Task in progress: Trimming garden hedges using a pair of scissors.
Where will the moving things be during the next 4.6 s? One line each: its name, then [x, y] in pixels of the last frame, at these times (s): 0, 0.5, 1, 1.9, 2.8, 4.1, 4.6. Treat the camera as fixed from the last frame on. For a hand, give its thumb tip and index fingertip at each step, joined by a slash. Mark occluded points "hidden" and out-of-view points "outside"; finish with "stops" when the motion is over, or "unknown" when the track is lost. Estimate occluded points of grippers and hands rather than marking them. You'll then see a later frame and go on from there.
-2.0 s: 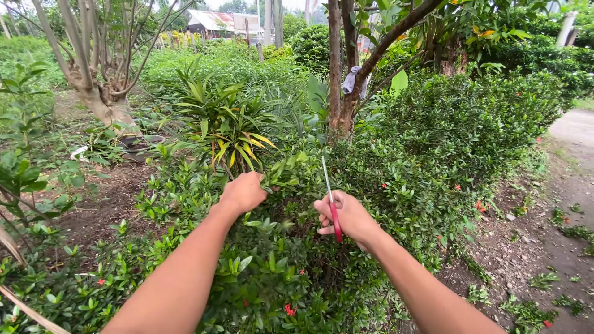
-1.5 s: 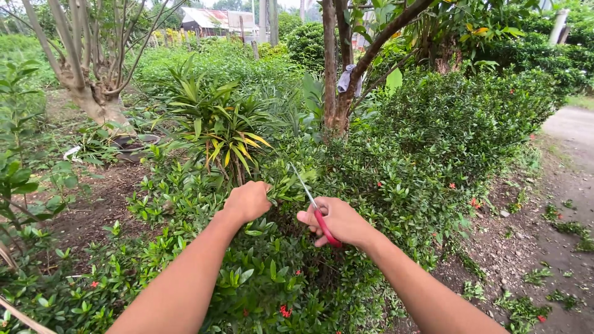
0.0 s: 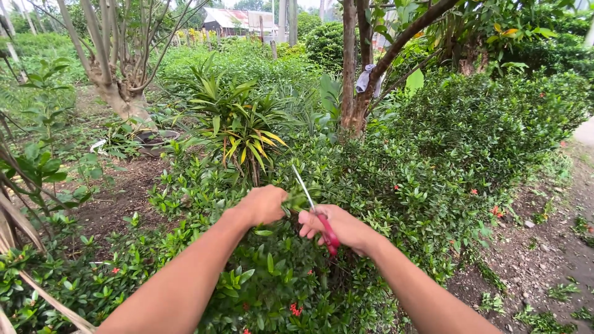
red-handled scissors: [316, 212] [323, 209] [309, 218] [311, 230] [318, 228] [314, 248] [341, 275]
left hand: [276, 210]/[282, 205] [271, 198]/[273, 196] [270, 194]/[269, 189] [285, 214]/[282, 208] [271, 194]/[263, 188] [189, 80]/[186, 68] [118, 235]/[137, 230]
right hand: [301, 215]/[303, 226] [305, 211]/[313, 224] [293, 232]/[300, 220] [291, 235]/[299, 244] [302, 254]/[312, 233] [302, 260]/[307, 252] [327, 277]/[349, 294]

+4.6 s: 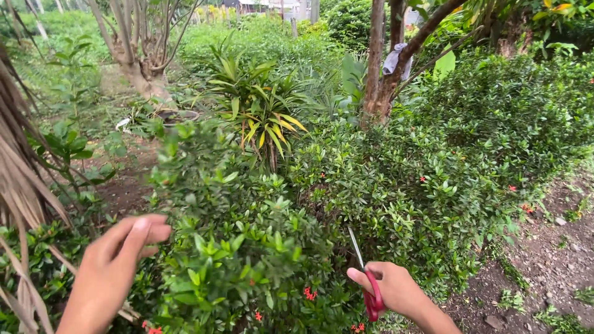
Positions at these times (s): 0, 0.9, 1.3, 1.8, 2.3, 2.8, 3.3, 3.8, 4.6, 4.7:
red-handled scissors: [366, 273] [358, 278] [381, 280] [361, 260] [363, 277] [340, 279] [338, 278] [335, 277] [358, 285] [355, 286]
left hand: [145, 223]/[163, 217] [322, 277]/[309, 250] [333, 287]/[328, 252] [312, 242]/[304, 243] [318, 253]/[307, 254] [329, 274]/[328, 267] [324, 270]/[322, 271] [321, 282]/[311, 280] [267, 191]/[274, 195] [213, 184]/[225, 188]
right hand: [350, 274]/[373, 292] [342, 280]/[356, 289] [363, 276]/[384, 291] [346, 277]/[352, 269] [354, 306]/[355, 289] [328, 303]/[339, 288] [327, 298]/[338, 291] [323, 293]/[332, 296] [342, 297]/[345, 295] [339, 301]/[342, 298]

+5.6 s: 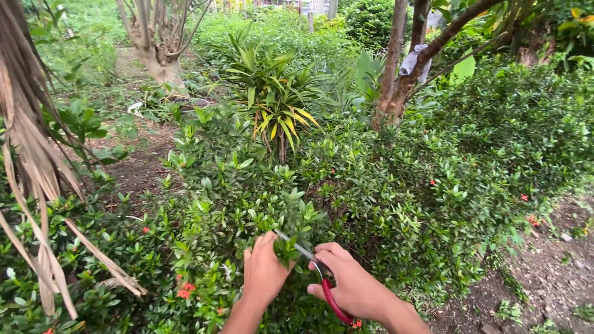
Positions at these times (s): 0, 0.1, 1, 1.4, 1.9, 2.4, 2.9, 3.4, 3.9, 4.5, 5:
red-handled scissors: [317, 267] [325, 265] [351, 282] [325, 277] [313, 279] [312, 277] [342, 280] [360, 292] [354, 301] [350, 158] [318, 233]
left hand: [297, 259]/[283, 237] [290, 263]/[283, 245] [289, 266]/[286, 249] [291, 269]/[285, 261] [291, 270]/[284, 255] [286, 289]/[289, 273] [296, 257]/[281, 238] [162, 150]/[143, 150] [211, 133]/[215, 146] [339, 239]/[329, 243] [288, 237]/[289, 225]
right hand: [308, 294]/[313, 271] [317, 290]/[324, 273] [338, 306]/[352, 298] [313, 322]/[327, 288] [306, 302]/[323, 285] [303, 313]/[323, 289] [322, 286]/[329, 293] [343, 297]/[345, 305] [336, 307]/[340, 311] [323, 161]/[332, 156] [303, 236]/[311, 235]

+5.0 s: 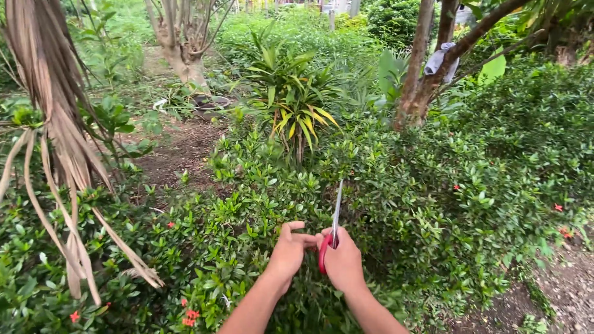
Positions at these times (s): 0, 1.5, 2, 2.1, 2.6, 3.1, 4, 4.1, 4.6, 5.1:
red-handled scissors: [333, 234] [339, 243] [334, 226] [330, 226] [308, 195] [330, 193] [382, 271] [385, 284] [383, 291] [362, 300]
left hand: [303, 237]/[304, 224] [327, 259]/[326, 246] [347, 312]/[335, 313] [344, 310]/[337, 310] [337, 297]/[334, 297] [338, 270]/[335, 275] [284, 239]/[300, 248] [340, 305]/[347, 318] [333, 313]/[338, 300] [335, 276]/[341, 277]
right hand: [318, 236]/[326, 235] [329, 251]/[334, 241] [320, 239]/[336, 233] [315, 242]/[335, 234] [300, 209]/[313, 203] [321, 206]/[328, 201] [370, 274]/[374, 285] [373, 285]/[375, 293] [369, 299]/[376, 306] [348, 323]/[369, 314]

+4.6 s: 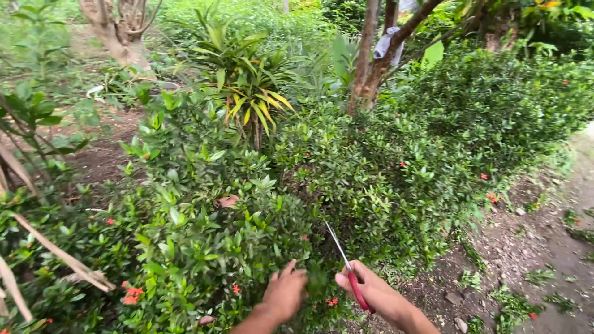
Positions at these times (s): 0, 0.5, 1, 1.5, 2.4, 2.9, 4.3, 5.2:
red-handled scissors: [349, 269] [329, 279] [330, 279] [344, 296] [314, 271] [321, 271] [307, 294] [299, 299]
left hand: [304, 295]/[308, 282] [305, 260]/[311, 261] [306, 265]/[304, 264] [294, 255]/[291, 254] [298, 264]/[293, 259] [293, 260]/[284, 253] [296, 267]/[299, 263] [298, 276]/[297, 267]
right hand: [336, 278]/[343, 284] [316, 302]/[337, 292] [325, 290]/[333, 289] [328, 316]/[349, 309] [298, 286]/[325, 265] [308, 283]/[325, 282] [315, 309]/[315, 298] [294, 320]/[303, 306]

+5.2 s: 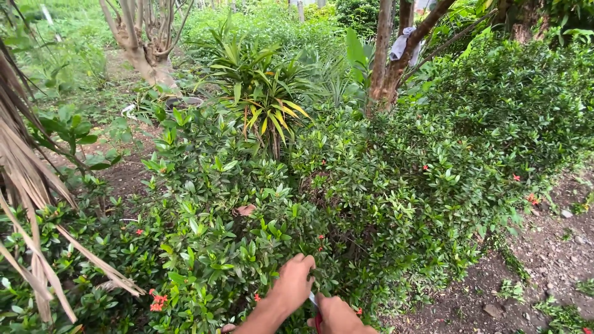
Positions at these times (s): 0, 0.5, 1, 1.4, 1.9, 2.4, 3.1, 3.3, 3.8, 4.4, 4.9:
red-handled scissors: [315, 302] [311, 317] [307, 330] [326, 318] [332, 316] [373, 263] [289, 195] [279, 182] [310, 242] [283, 229] [299, 237]
left hand: [312, 279]/[311, 270] [333, 224]/[308, 189] [325, 252]/[327, 249] [323, 321]/[312, 327] outside [160, 158]/[138, 141] [262, 179]/[249, 160] [272, 184]/[254, 165] [235, 174]/[223, 164] [235, 188]/[227, 179] [233, 178]/[228, 172]

